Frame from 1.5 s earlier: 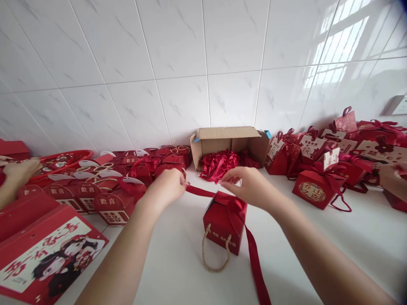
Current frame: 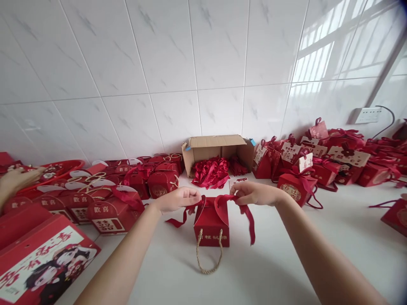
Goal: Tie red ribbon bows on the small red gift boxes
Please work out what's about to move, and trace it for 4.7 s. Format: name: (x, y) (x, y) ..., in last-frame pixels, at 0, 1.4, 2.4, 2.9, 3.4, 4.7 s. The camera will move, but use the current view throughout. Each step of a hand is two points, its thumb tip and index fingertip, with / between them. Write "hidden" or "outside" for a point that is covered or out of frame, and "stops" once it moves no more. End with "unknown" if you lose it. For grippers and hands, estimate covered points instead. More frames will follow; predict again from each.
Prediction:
small red gift box with gold rope handles: (212, 223) (212, 227) (215, 246) (219, 291) (221, 297) (217, 249)
red satin ribbon: (219, 200) (220, 209) (218, 210) (221, 230) (222, 230) (216, 226)
left hand: (201, 199)/(198, 205) (196, 233)/(192, 241) (176, 167)/(185, 163) (186, 158)/(195, 168) (212, 167)/(220, 183) (149, 235)/(148, 228)
right hand: (235, 205)/(235, 203) (238, 242)/(231, 241) (242, 166)/(248, 180) (242, 153)/(234, 156) (233, 159)/(226, 159) (287, 220)/(285, 223)

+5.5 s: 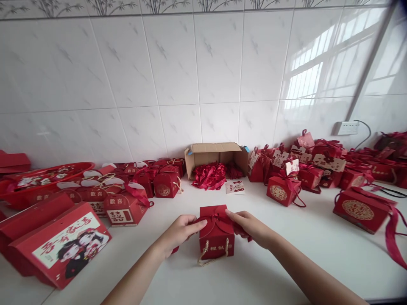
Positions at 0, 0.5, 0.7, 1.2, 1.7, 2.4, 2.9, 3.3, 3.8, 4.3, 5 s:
small red gift box with gold rope handles: (216, 231) (221, 232) (221, 234) (224, 232) (226, 234) (225, 234) (222, 237) (223, 237) (221, 241) (220, 242) (216, 245)
red satin ribbon: (216, 217) (220, 218) (221, 219) (230, 216) (230, 211) (221, 210) (220, 210) (220, 209) (214, 214) (216, 213) (220, 218)
left hand: (210, 221)/(206, 231) (209, 222)/(197, 229) (208, 223)/(196, 228) (207, 220)/(200, 222) (218, 201)/(214, 199) (207, 212)/(204, 221) (223, 193)/(227, 201) (217, 205)/(215, 204) (215, 215)/(214, 214) (209, 216)/(213, 216) (216, 218)/(218, 218)
right hand: (228, 212)/(239, 229) (234, 216)/(243, 227) (238, 213)/(245, 223) (253, 210)/(247, 218) (234, 211)/(233, 202) (221, 207)/(222, 215) (219, 216)/(218, 223) (219, 210)/(223, 225) (219, 211)/(217, 213) (219, 214)/(219, 222) (221, 211)/(216, 222)

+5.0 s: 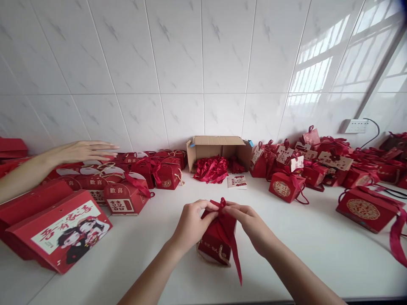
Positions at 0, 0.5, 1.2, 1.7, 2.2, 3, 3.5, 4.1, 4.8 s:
small red gift box with gold rope handles: (218, 239) (219, 244) (217, 244) (219, 244) (217, 250) (218, 252) stops
red satin ribbon: (222, 212) (218, 226) (213, 224) (212, 227) (212, 233) (212, 234) (214, 232) (218, 226) (219, 225)
left hand: (218, 212)/(219, 212) (213, 216)/(219, 219) (211, 214)/(215, 218) (213, 216)/(213, 224) (213, 219)/(214, 226) (208, 214)/(209, 227) (219, 218)/(209, 224) (225, 222)/(213, 226) (225, 217)/(217, 226)
right hand: (224, 205)/(218, 216) (231, 232)/(227, 220) (233, 222)/(211, 222) (231, 227)/(210, 229) (227, 232)/(212, 238) (225, 238)/(211, 239) (227, 234)/(212, 240) (236, 214)/(235, 222) (233, 221)/(237, 225)

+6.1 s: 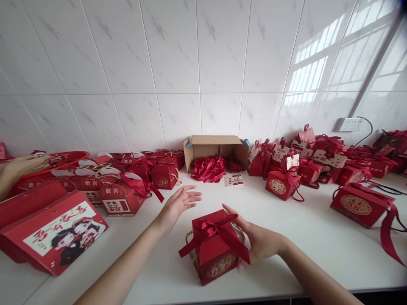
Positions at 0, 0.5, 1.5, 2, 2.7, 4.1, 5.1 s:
small red gift box with gold rope handles: (218, 249) (270, 186) (279, 191) (297, 192) (284, 182) stops
red satin ribbon: (209, 229) (274, 176) (279, 180) (303, 181) (291, 172) stops
small red gift box with red cord handles: (142, 174) (142, 174) (142, 174) (142, 174) (130, 186) (196, 217) (215, 226)
left hand: (185, 188)/(196, 188) (190, 199)/(190, 205) (190, 202)/(191, 208) (187, 203)/(187, 205) (132, 197)/(121, 185) (196, 228)/(197, 215) (186, 209)/(188, 215)
right hand: (247, 282)/(223, 205) (266, 193)/(282, 176) (265, 198)/(291, 185) (289, 191)/(322, 184) (286, 187)/(303, 176) (256, 231)/(253, 215) unknown

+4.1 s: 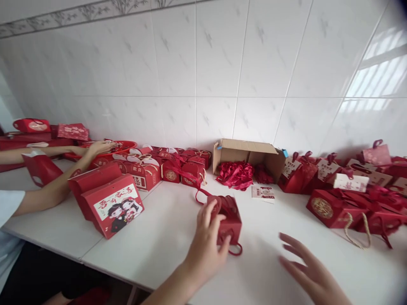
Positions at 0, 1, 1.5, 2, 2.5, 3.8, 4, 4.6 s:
small red gift box with red cord handles: (225, 220) (243, 235) (243, 235) (243, 235) (243, 235) (253, 234) (264, 233) (253, 234)
red satin ribbon: hidden (169, 187) (215, 295) (262, 278) outside (332, 279) (289, 253) (310, 210)
red satin ribbon: hidden (195, 190) (177, 207) stops
left hand: (222, 232)/(225, 218) (212, 208)/(214, 215) (229, 286)/(234, 280) (215, 284)/(209, 295) (205, 217)/(207, 212) (261, 206)/(257, 211) (263, 179)/(258, 179) (239, 224)/(233, 217)

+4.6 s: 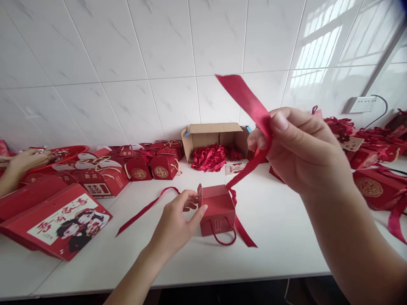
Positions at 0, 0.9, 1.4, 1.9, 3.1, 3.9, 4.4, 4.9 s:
red satin ribbon: (238, 178) (226, 204) (227, 205) (223, 205) (215, 193) (213, 194) stops
left hand: (205, 206)/(201, 201) (192, 200)/(183, 192) (194, 203)/(189, 192) (196, 204)/(193, 186) (188, 210)/(192, 200) (177, 204)/(176, 201) (159, 194)/(161, 190) (179, 142)/(182, 139)
right hand: (271, 117)/(267, 133) (205, 185)/(209, 194) (209, 189)/(213, 197) (206, 191)/(208, 200) (239, 198)/(237, 186) (250, 199)/(255, 200) (248, 186)/(250, 182) (239, 145)/(236, 147)

